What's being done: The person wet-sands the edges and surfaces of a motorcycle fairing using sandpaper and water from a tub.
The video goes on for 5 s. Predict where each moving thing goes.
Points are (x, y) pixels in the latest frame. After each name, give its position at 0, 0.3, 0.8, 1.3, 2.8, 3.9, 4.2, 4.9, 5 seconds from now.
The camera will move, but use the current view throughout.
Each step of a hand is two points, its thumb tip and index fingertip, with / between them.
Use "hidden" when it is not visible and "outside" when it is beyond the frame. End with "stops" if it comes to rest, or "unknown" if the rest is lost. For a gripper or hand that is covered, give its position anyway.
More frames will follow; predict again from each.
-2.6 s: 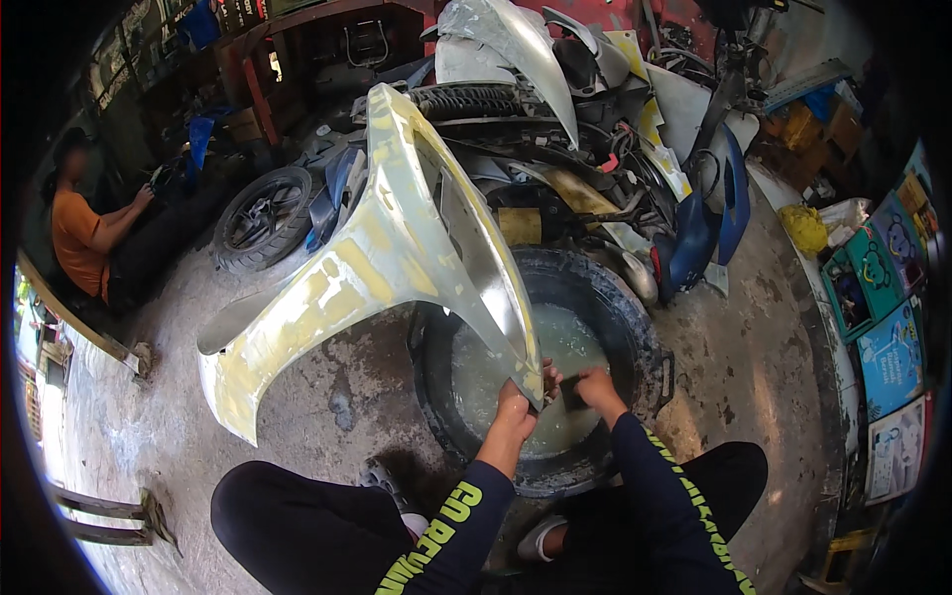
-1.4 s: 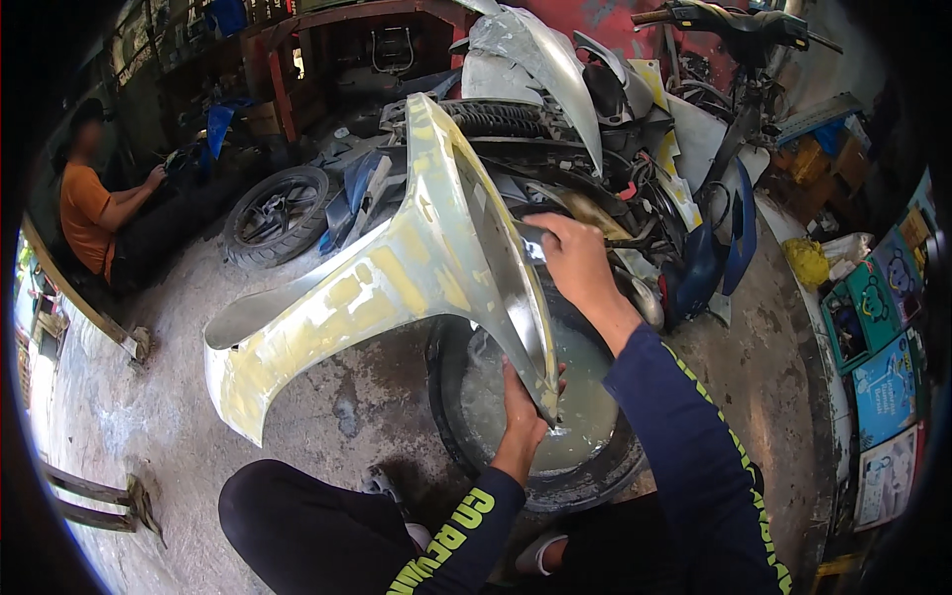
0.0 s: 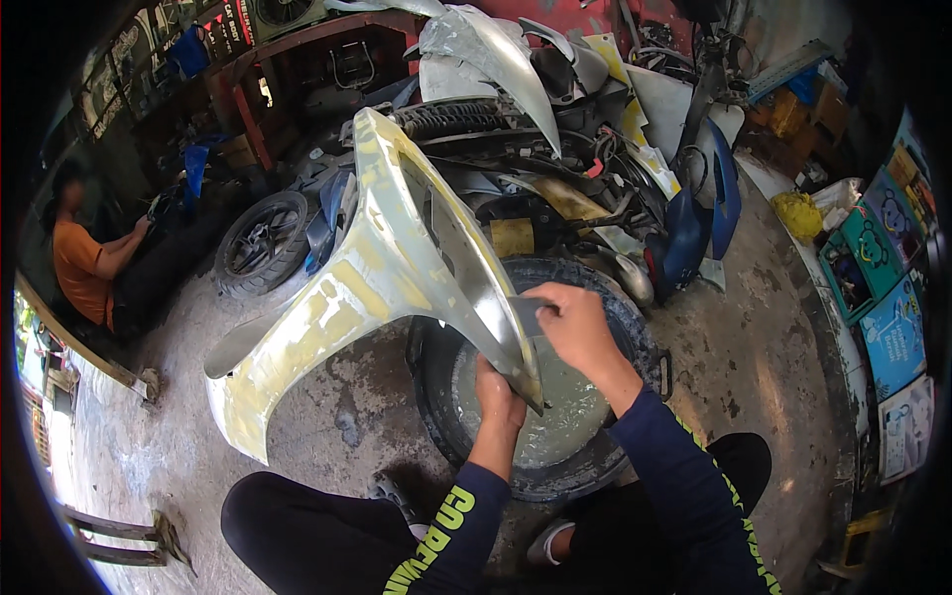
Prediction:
dark sandpaper piece: (528, 314) (571, 355) (564, 391) (540, 351) (551, 350) (551, 335) (544, 335) (542, 324) (540, 322)
left hand: (483, 344)/(499, 330) (486, 357)/(504, 343) (524, 364)/(542, 360) (486, 352)/(513, 334) stops
right hand: (544, 309)/(528, 293) (579, 350)/(576, 339) (575, 380)/(566, 373) (550, 351)/(535, 328) (548, 388)/(528, 346) (549, 382)/(530, 341) (544, 378)/(523, 338) (546, 367)/(521, 325) (546, 363)/(522, 320)

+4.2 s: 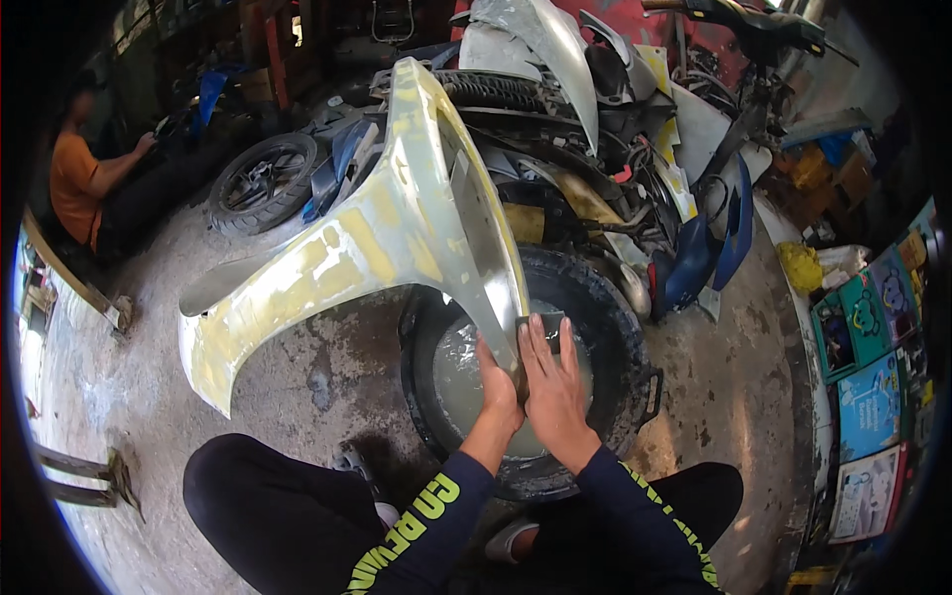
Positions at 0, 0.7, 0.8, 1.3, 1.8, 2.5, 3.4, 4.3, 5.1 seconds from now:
dark sandpaper piece: (547, 336) (548, 325) (546, 322) (545, 312) (546, 308) (546, 330) (546, 327) (578, 316) (543, 338)
right hand: (539, 379)/(526, 335) (543, 369)/(527, 322) (543, 365)/(529, 317) (544, 367)/(532, 319) (544, 356)/(531, 306) (545, 366)/(527, 309) (545, 361)/(531, 314) (585, 307)/(581, 295) (532, 321)/(546, 319)

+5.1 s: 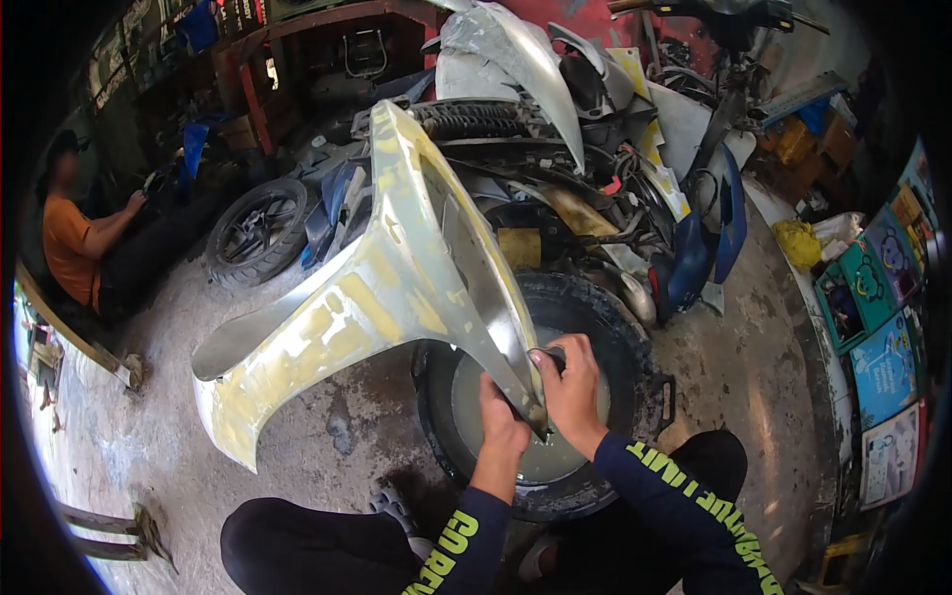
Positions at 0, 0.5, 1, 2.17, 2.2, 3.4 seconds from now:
dark sandpaper piece: (550, 360) (547, 340) (543, 326) (540, 328) (540, 322) (547, 342)
right hand: (538, 346)/(552, 341) (529, 340)/(548, 342) (531, 329)/(548, 333) (526, 326)/(543, 328) (525, 321)/(542, 323) (530, 326)/(547, 333)

